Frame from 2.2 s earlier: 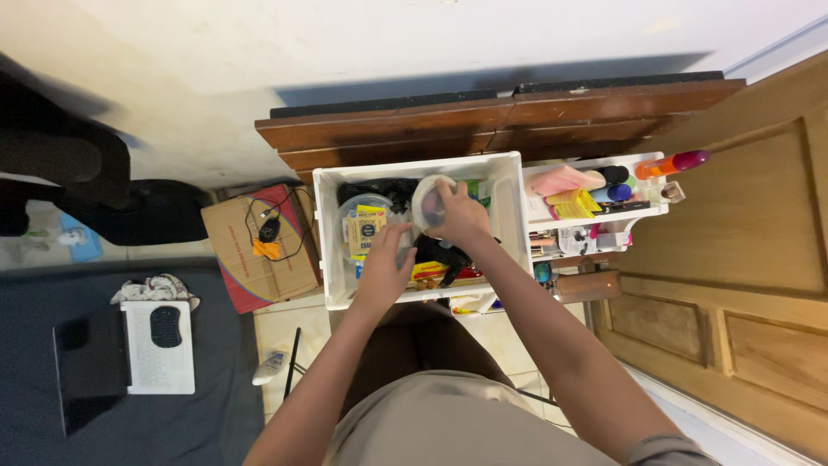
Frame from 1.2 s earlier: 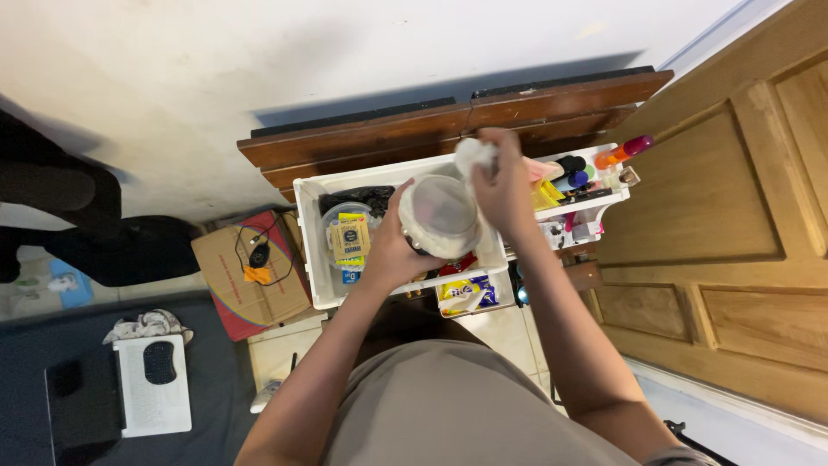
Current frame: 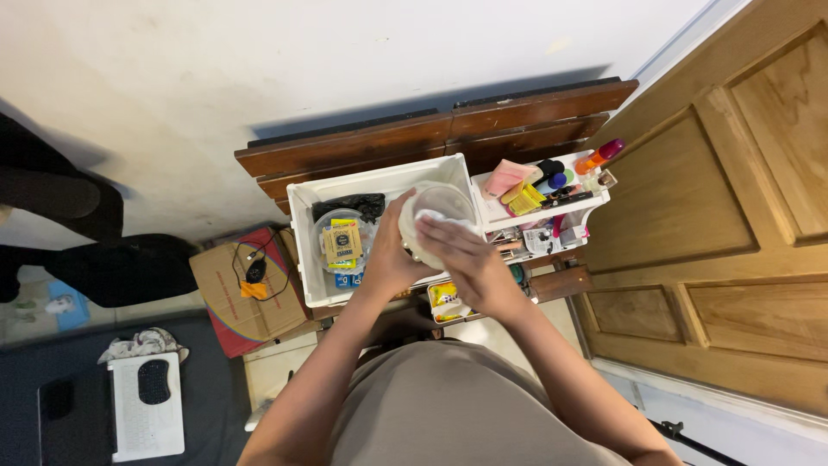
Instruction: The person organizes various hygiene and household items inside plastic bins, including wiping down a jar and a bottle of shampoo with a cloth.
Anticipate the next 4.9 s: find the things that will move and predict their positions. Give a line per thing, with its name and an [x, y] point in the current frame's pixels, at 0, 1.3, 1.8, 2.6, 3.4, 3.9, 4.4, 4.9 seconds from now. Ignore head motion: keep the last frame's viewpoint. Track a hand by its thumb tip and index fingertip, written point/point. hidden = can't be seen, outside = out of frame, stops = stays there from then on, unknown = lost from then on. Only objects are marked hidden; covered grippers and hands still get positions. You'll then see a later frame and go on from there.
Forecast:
clear jar with cream lid: [437, 224] [445, 232] [446, 227] [428, 205] [433, 212] [451, 202] [433, 204] [431, 215]
white wipe: [442, 221] [445, 194] [455, 201] [438, 231] hidden hidden [458, 230] hidden
left hand: [448, 265]/[411, 191] [460, 268]/[427, 194] [462, 270]/[427, 187] [423, 208]/[405, 189] [421, 214]/[410, 193] [447, 223]/[423, 190] [437, 218]/[428, 197] [400, 221]/[421, 214]
right hand: [450, 257]/[421, 229] [465, 225]/[445, 191] [480, 219]/[459, 202] [460, 256]/[440, 233] [463, 231]/[471, 199] [451, 236]/[484, 187] [467, 249]/[465, 217] [485, 216]/[472, 201]

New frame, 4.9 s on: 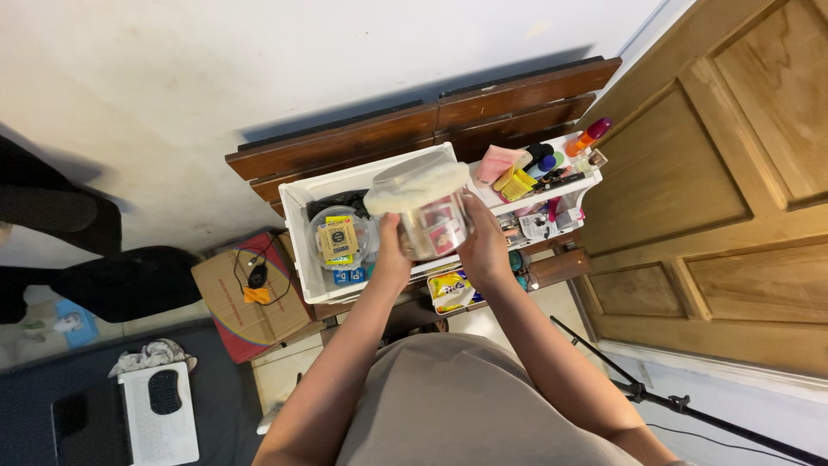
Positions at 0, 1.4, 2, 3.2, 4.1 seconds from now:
clear jar with cream lid: [422, 207] [418, 203] [415, 199] [438, 203] [431, 193]
white wipe: hidden hidden [430, 205] hidden [441, 217]
left hand: [392, 216]/[412, 207] [397, 216]/[404, 193] [370, 203]/[405, 186] [397, 206]/[419, 193] [410, 202]/[421, 198]
right hand: [474, 204]/[461, 190] [468, 198]/[454, 184] [442, 227]/[431, 200] [485, 207]/[475, 189] [442, 239]/[432, 213]

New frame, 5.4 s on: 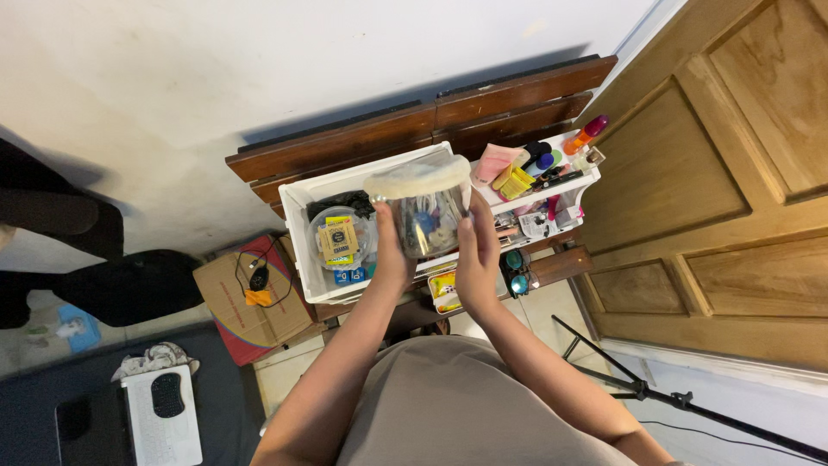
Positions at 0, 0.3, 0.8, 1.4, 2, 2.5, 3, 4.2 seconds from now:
clear jar with cream lid: [423, 206] [424, 197] [430, 193] [423, 198] [423, 211] [419, 207] [416, 200] [448, 251]
white wipe: [466, 201] [420, 223] [422, 220] [423, 231] [467, 202] [464, 203] [459, 229] hidden
left hand: [374, 206]/[413, 186] [394, 203]/[420, 193] [400, 201]/[420, 191] [391, 206]/[415, 191] [391, 214]/[416, 199] [395, 214]/[404, 194] [409, 216]/[401, 194] [459, 283]/[424, 221]
right hand: [465, 221]/[462, 191] [426, 252]/[416, 228] [438, 244]/[426, 219] [440, 248]/[428, 227] [473, 221]/[465, 199] [466, 220]/[458, 203] [453, 224]/[453, 215] [463, 228]/[445, 194]

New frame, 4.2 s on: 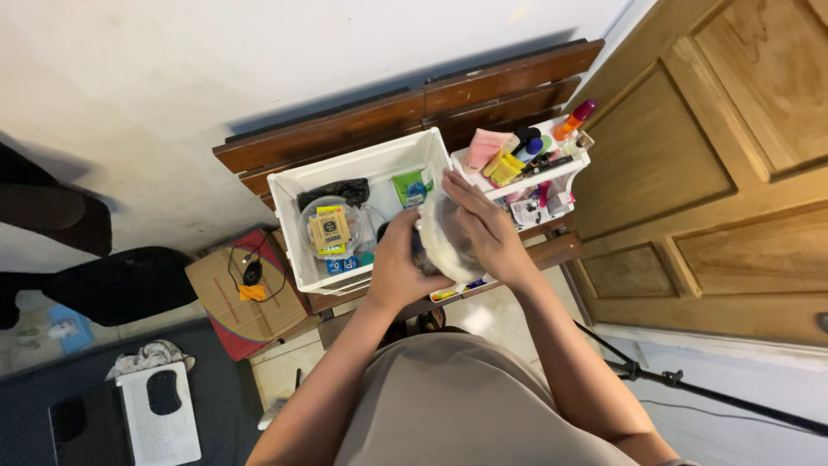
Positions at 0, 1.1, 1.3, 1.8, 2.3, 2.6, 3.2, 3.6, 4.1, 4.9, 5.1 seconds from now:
clear jar with cream lid: [444, 239] [473, 279] [481, 274] [527, 272] [538, 279] [537, 276] [546, 259] [539, 252] [545, 251] stops
white wipe: hidden [571, 256] [578, 247] [592, 269] hidden hidden hidden hidden hidden [529, 258] [509, 268]
left hand: [456, 272]/[419, 211] [498, 301]/[479, 245] [507, 297]/[485, 241] [567, 288]/[537, 236] [562, 284]/[550, 239] [549, 282]/[543, 235] [529, 263]/[527, 234] [521, 259]/[531, 244] [530, 254]/[539, 241] [509, 255]/[512, 248] [483, 264]/[483, 256]
right hand: [459, 215]/[440, 182] [591, 254]/[568, 245] [604, 247]/[573, 235] [586, 251]/[575, 241] [558, 282]/[575, 236] [552, 281]/[572, 239] [545, 262]/[575, 238] [536, 255]/[566, 227] [543, 244]/[562, 240] [521, 258]/[517, 251] [513, 262]/[512, 256]

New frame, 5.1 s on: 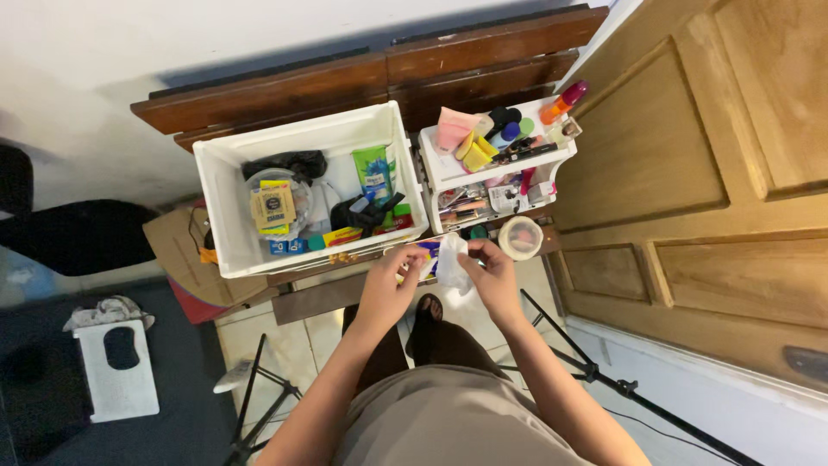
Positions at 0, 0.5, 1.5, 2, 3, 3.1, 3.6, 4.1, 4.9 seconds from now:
white wipe: [452, 265] [403, 258] [418, 254] [394, 273] stops
left hand: [421, 261]/[422, 252] [355, 254]/[358, 247] [371, 279]/[379, 269] [336, 275]/[344, 266] [274, 237]/[278, 229] [272, 230]/[273, 221] [258, 225]/[257, 216] [241, 228]/[242, 218] [243, 229]/[245, 219]
right hand: [461, 258]/[462, 251] [432, 253]/[435, 249] [431, 261]/[437, 261] [433, 215]/[436, 212] [345, 190]/[348, 183] [337, 183]/[340, 176] [330, 213]/[337, 209] [320, 207]/[326, 200] [274, 213]/[275, 194]

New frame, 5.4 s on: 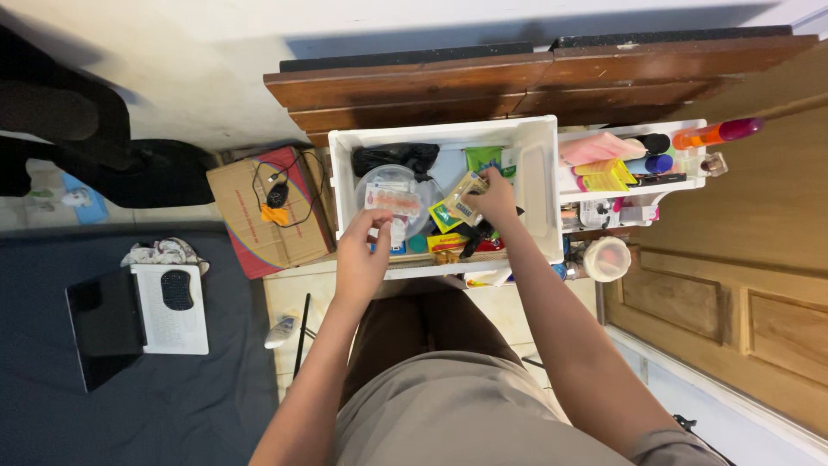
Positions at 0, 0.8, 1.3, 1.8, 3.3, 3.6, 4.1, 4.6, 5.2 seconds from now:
tan and yellow packets: [463, 201] [452, 172] [452, 172] [452, 172] [452, 172] [452, 172] hidden hidden hidden
clear round plastic lid: [391, 199] [400, 198] [472, 182] [487, 182] [487, 182] [487, 182] hidden hidden hidden
clear round plastic tub: [391, 205] [391, 205] [391, 205] [398, 200] [443, 192] [446, 207] [455, 208] [465, 200] [487, 211]
bunch of medicine blister packs: [392, 207] [392, 207] [392, 207] [392, 207] [450, 206] [451, 208] [462, 178] stops
left hand: [387, 225]/[389, 214] [379, 222]/[381, 212] [376, 216]/[377, 206] [375, 225]/[378, 214] [415, 209]/[399, 178] [424, 216]/[409, 188] [438, 220]/[418, 192] [441, 217]/[427, 189] [440, 236]/[432, 205]
right hand: [465, 201]/[480, 178] [436, 197]/[440, 193] [509, 176]/[509, 173] [443, 196]/[451, 184] [492, 209]/[481, 189] [481, 229]/[475, 207] [488, 216]/[475, 220] [505, 203]/[490, 209] [534, 230]/[549, 196]

